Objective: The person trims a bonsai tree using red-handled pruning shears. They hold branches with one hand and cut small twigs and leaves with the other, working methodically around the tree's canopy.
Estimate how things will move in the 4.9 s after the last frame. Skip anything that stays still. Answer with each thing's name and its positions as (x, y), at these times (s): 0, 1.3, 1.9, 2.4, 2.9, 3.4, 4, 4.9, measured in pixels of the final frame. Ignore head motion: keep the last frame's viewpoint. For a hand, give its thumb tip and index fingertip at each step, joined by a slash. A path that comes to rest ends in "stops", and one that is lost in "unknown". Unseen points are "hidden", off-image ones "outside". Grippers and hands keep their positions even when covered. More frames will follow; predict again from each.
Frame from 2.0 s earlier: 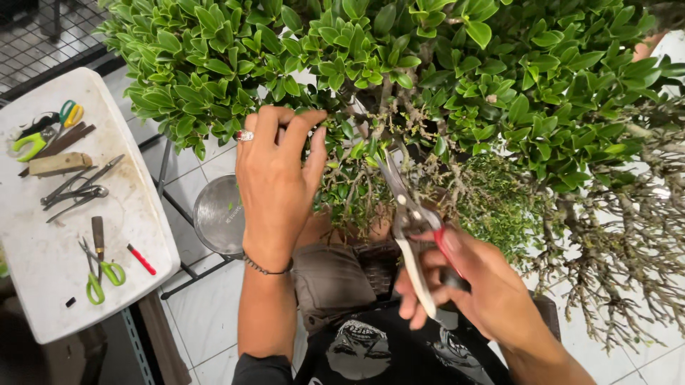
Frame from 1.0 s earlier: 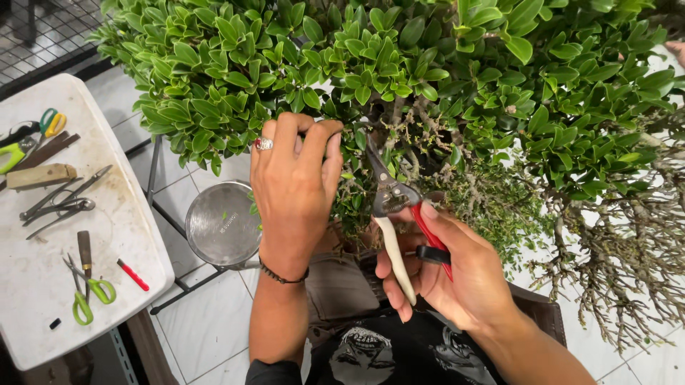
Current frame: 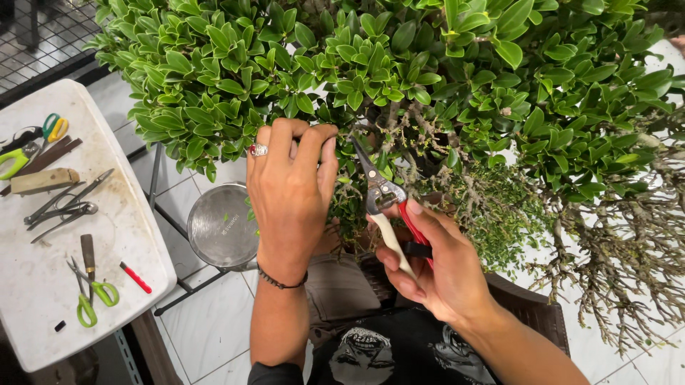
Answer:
pruning shears with red and white handles: (384, 198) (380, 205) (421, 228) (390, 208) (389, 208) (483, 213) (481, 221) (513, 250)
left hand: (328, 140)/(331, 133) (332, 142)/(336, 129) (338, 151)/(343, 124) (335, 161)/(340, 128) (335, 164)/(337, 135) (344, 161)/(336, 141) (337, 158)/(329, 159) (338, 139)/(347, 132)
right hand: (411, 203)/(384, 219) (408, 213)/(380, 231) (441, 258)/(423, 275) (409, 225)/(392, 241) (405, 221)/(402, 243) (495, 253)/(488, 215) (500, 259)/(485, 231) (537, 290)/(515, 254)

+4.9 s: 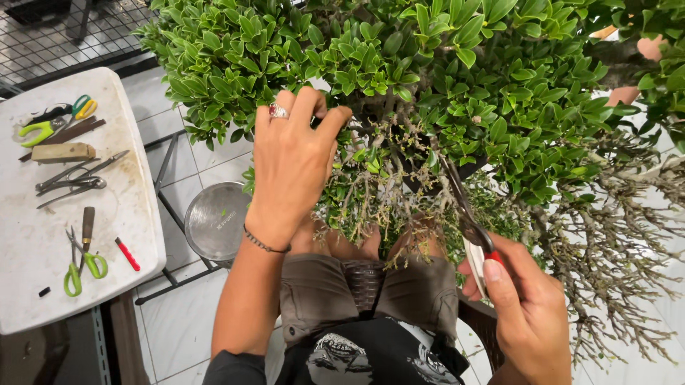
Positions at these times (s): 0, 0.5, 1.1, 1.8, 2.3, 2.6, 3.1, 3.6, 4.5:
pruning shears with red and white handles: (474, 232) (486, 239) (489, 241) (480, 238) (473, 239) (468, 218) (392, 161) (400, 167) (379, 149)
left hand: (335, 115)/(343, 110) (336, 134)/(317, 142) (329, 119)/(327, 121) (321, 120)/(323, 136) (329, 140)/(311, 151) (323, 146)/(322, 134) (319, 159)/(323, 129) stops
right hand: (490, 265)/(476, 238) (502, 272)/(482, 247) (508, 273)/(487, 254) (499, 270)/(481, 249) (493, 269)/(476, 248) (480, 243)/(474, 215) (391, 182)/(408, 158) (398, 180)/(419, 166) (376, 160)/(394, 144)

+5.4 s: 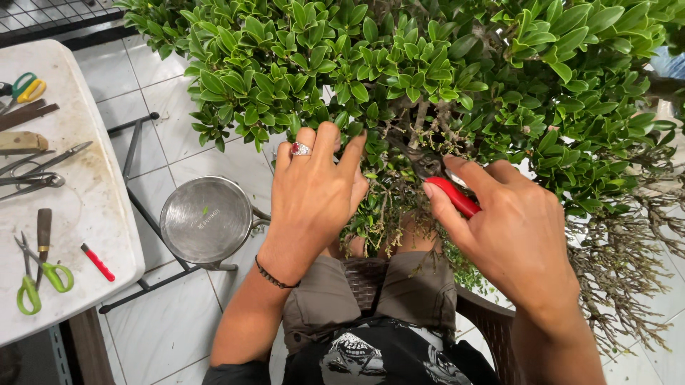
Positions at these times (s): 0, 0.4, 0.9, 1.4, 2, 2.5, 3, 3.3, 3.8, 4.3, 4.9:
pruning shears with red and white handles: (430, 171) (422, 164) (415, 163) (435, 160) (427, 158) (421, 157) (431, 163) (414, 164) (407, 160) (407, 162) (403, 158)
left hand: (355, 168)/(359, 137) (354, 174)/(355, 152) (354, 171)/(356, 149) (355, 178)/(367, 144) (354, 179)/(367, 150) stops
right hand: (431, 189)/(448, 161) (426, 193)/(442, 149) (416, 185)/(434, 150) (439, 182)/(460, 146) (431, 169)/(450, 154) (419, 164)/(432, 169) (433, 185)/(456, 145) (413, 182)/(427, 147) (406, 168)/(412, 142) (409, 171)/(415, 148) (416, 156)/(408, 141)

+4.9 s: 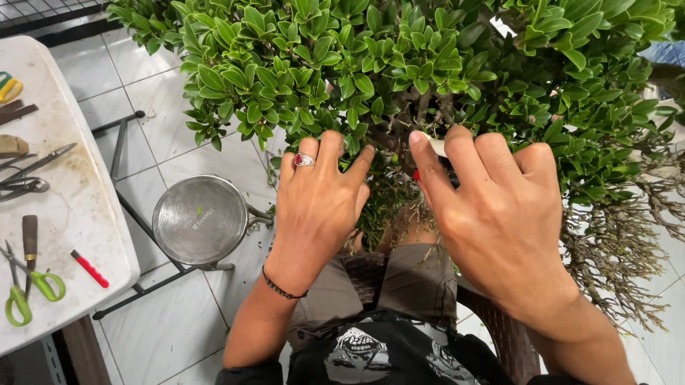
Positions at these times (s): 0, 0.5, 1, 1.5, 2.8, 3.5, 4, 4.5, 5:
pruning shears with red and white handles: (413, 153) (405, 150) (402, 150) (424, 154) (425, 158) (414, 155) (427, 171) (414, 162) (432, 160)
left hand: (359, 180)/(369, 147) (361, 180)/(370, 146) (360, 180)/(369, 146) (354, 177)/(361, 147) (354, 177)/(364, 148) (354, 177)/(363, 148) (351, 157)/(344, 131) stops
right hand: (427, 151)/(419, 136) (425, 147)/(415, 131) (416, 148)/(413, 134) (429, 173)/(434, 142) (466, 158)/(433, 150) (448, 152)/(422, 145) (423, 196)/(452, 161) (413, 184)/(437, 152) (433, 185)/(458, 151)

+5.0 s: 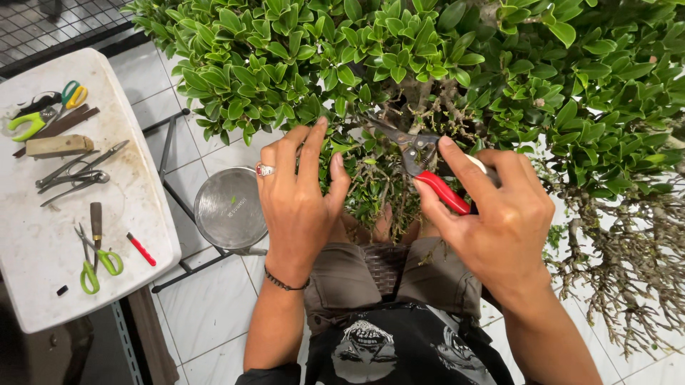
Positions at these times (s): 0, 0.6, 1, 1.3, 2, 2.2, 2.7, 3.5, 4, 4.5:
pruning shears with red and white handles: (418, 153) (409, 153) (399, 156) (412, 143) (378, 150) (377, 149) (409, 155) (389, 151) (401, 140) (392, 146)
left hand: (332, 152)/(323, 123) (329, 151)/(321, 133) (328, 152)/(321, 136) (328, 154)/(321, 137) (329, 156)/(320, 139) (327, 155)/(320, 139) (329, 155)/(320, 140) (326, 154)/(321, 140) (328, 155)/(322, 138) (327, 155)/(324, 134)
right hand: (421, 179)/(444, 143) (406, 171)/(423, 135) (401, 169)/(413, 149) (412, 171)/(436, 126) (379, 158)/(385, 131) (368, 169)/(394, 132) (415, 184)/(437, 142) (397, 178)/(411, 134) (409, 169)/(426, 125) (406, 174)/(406, 131)

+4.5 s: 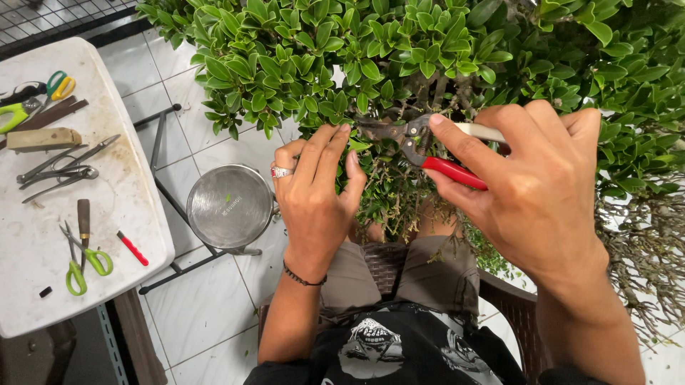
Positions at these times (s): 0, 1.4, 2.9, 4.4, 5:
pruning shears with red and white handles: (416, 140) (432, 183) (427, 168) (384, 196) (418, 215)
left hand: (347, 149)/(346, 128) (348, 156)/(353, 153) (341, 156)/(337, 143) (336, 144)/(340, 139) (349, 150)/(334, 141)
right hand: (429, 169)/(434, 125) (438, 213)/(451, 180) (426, 197)/(454, 160) (398, 213)/(394, 230) (428, 246)/(433, 205)

